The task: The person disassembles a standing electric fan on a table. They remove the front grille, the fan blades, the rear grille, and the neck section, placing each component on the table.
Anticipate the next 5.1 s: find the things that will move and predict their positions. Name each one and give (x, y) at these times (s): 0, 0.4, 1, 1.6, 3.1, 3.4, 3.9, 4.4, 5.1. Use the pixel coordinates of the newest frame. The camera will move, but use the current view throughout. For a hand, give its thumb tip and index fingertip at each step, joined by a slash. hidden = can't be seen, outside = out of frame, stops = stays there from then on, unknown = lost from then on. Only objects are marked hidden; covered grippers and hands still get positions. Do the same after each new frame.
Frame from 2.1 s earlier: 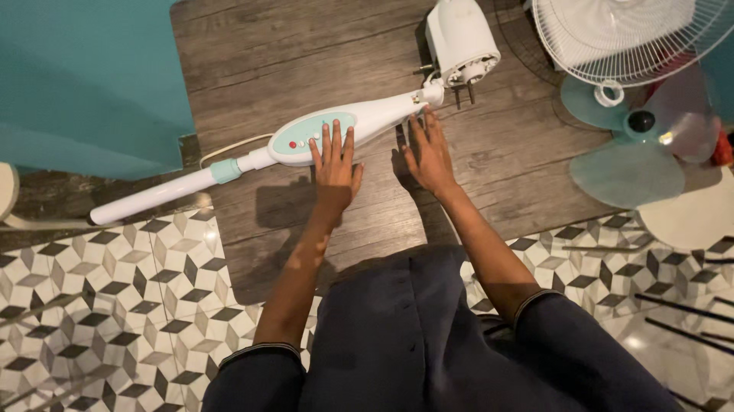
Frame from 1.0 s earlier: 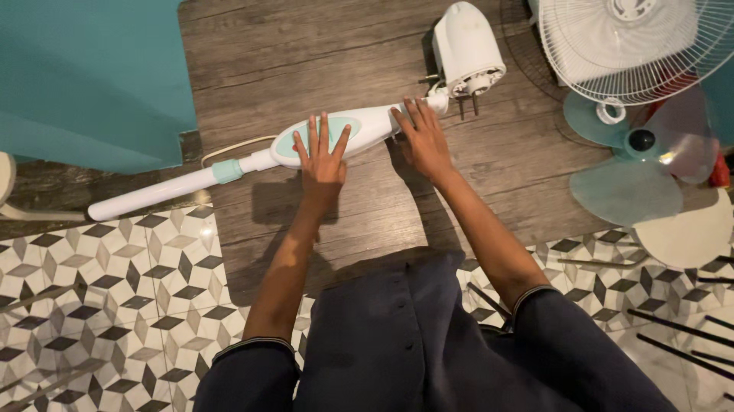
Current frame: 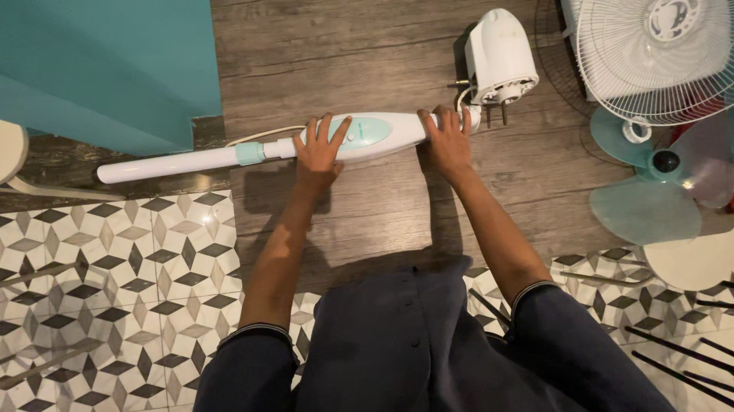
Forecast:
white fan stand with mint control panel and motor head: (361, 134) (366, 133) (365, 130) (376, 135) (390, 132) (390, 132) (390, 132) (390, 131) (386, 139)
left hand: (341, 164)/(348, 118) (348, 165)/(354, 119) (347, 162)/(351, 116) (356, 164)/(352, 124) (350, 209)/(329, 184) (331, 202)/(313, 173) (297, 187)/(286, 154) (299, 182)/(291, 147) (304, 178)/(294, 147)
right hand: (429, 139)/(422, 111) (432, 138)/(426, 108) (429, 138)/(429, 106) (424, 154)/(438, 107) (388, 181)/(389, 144) (367, 176)/(370, 140) (335, 175)/(341, 143) (333, 175)/(332, 141) (321, 166)/(315, 146)

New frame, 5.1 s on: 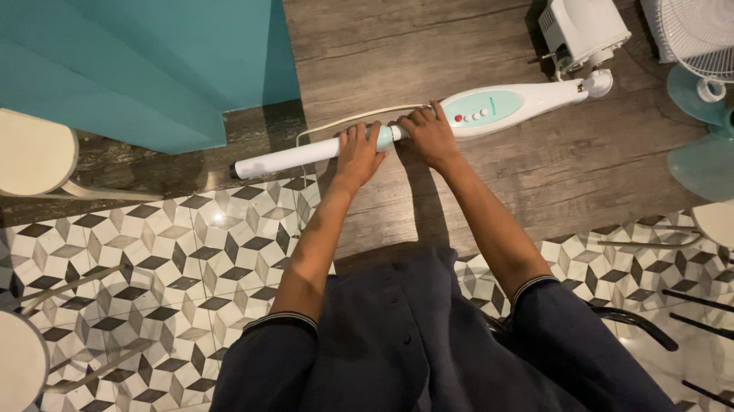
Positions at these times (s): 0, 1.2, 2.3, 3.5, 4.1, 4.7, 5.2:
left hand: (385, 154)/(378, 123) (384, 150)/(380, 123) (380, 154)/(375, 127) (379, 158)/(378, 130) (379, 145)/(370, 126) (377, 136)/(370, 129) (376, 153)/(376, 125)
right hand: (404, 142)/(400, 121) (407, 140)/(401, 123) (409, 142)/(402, 124) (401, 148)/(400, 126) (425, 145)/(414, 114) (423, 149)/(410, 124) (422, 150)/(424, 121)

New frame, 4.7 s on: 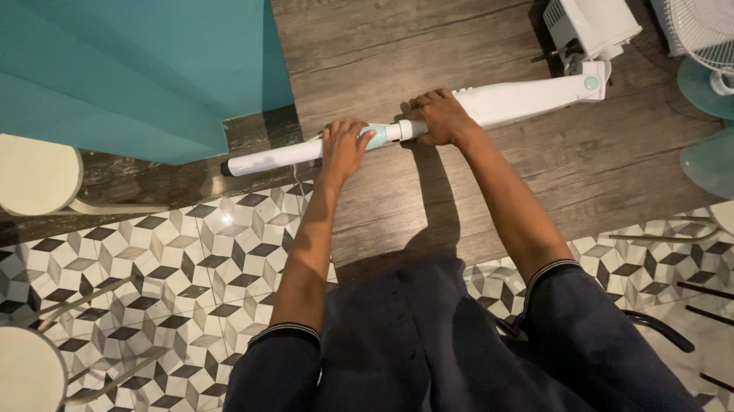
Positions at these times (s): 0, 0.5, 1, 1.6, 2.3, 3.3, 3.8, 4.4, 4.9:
white fan stand with mint control panel and motor head: (484, 106) (486, 107) (497, 115) (483, 108) (503, 95) stops
left hand: (374, 132)/(367, 125) (374, 149)/(372, 121) (383, 157)/(378, 130) (380, 146)/(375, 127) (411, 155)/(398, 122) (571, 195)/(577, 160) (652, 192)/(664, 158) (717, 153)/outside outside
right hand: (422, 142)/(408, 118) (421, 144)/(421, 114) (441, 151)/(423, 119) (440, 159)/(451, 117) (449, 167)/(463, 127) (599, 189)/(631, 160) (684, 189)/(722, 161) outside outside

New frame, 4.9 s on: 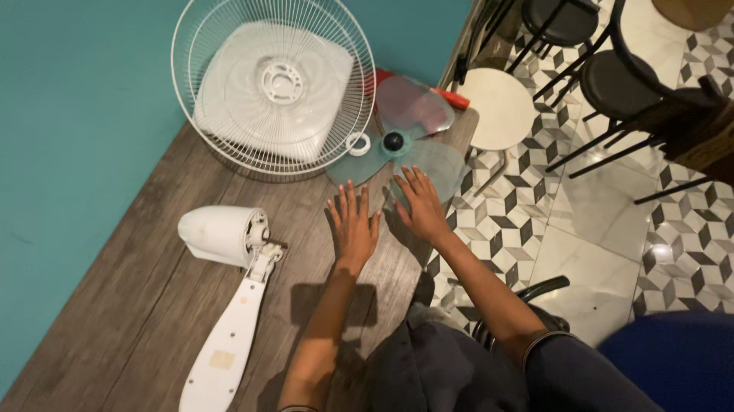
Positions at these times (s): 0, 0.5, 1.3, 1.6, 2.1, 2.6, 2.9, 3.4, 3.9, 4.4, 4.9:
red-handled screwdriver: (440, 94) (440, 94) (444, 107) (439, 105) (453, 96) (470, 85) (469, 98) (438, 137) (379, 193) (345, 238) (318, 281)
left hand: (379, 212)/(363, 186) (408, 176)/(393, 148) (443, 143)/(430, 116) (442, 146)/(428, 118) (438, 154)/(421, 131) (432, 139)/(413, 114) (421, 138)/(402, 108) (383, 174)/(380, 166) (341, 246)/(339, 239) (321, 318)/(314, 315) (307, 383)/(300, 381)
right hand: (397, 203)/(396, 176) (428, 167)/(431, 140) (460, 133)/(460, 110) (459, 131)/(456, 109) (478, 112)/(477, 96) (509, 88)/(512, 79) (523, 95)/(520, 86) (480, 111)/(474, 102) (391, 174)/(408, 146) (354, 210)/(363, 177) (323, 243)/(328, 209)

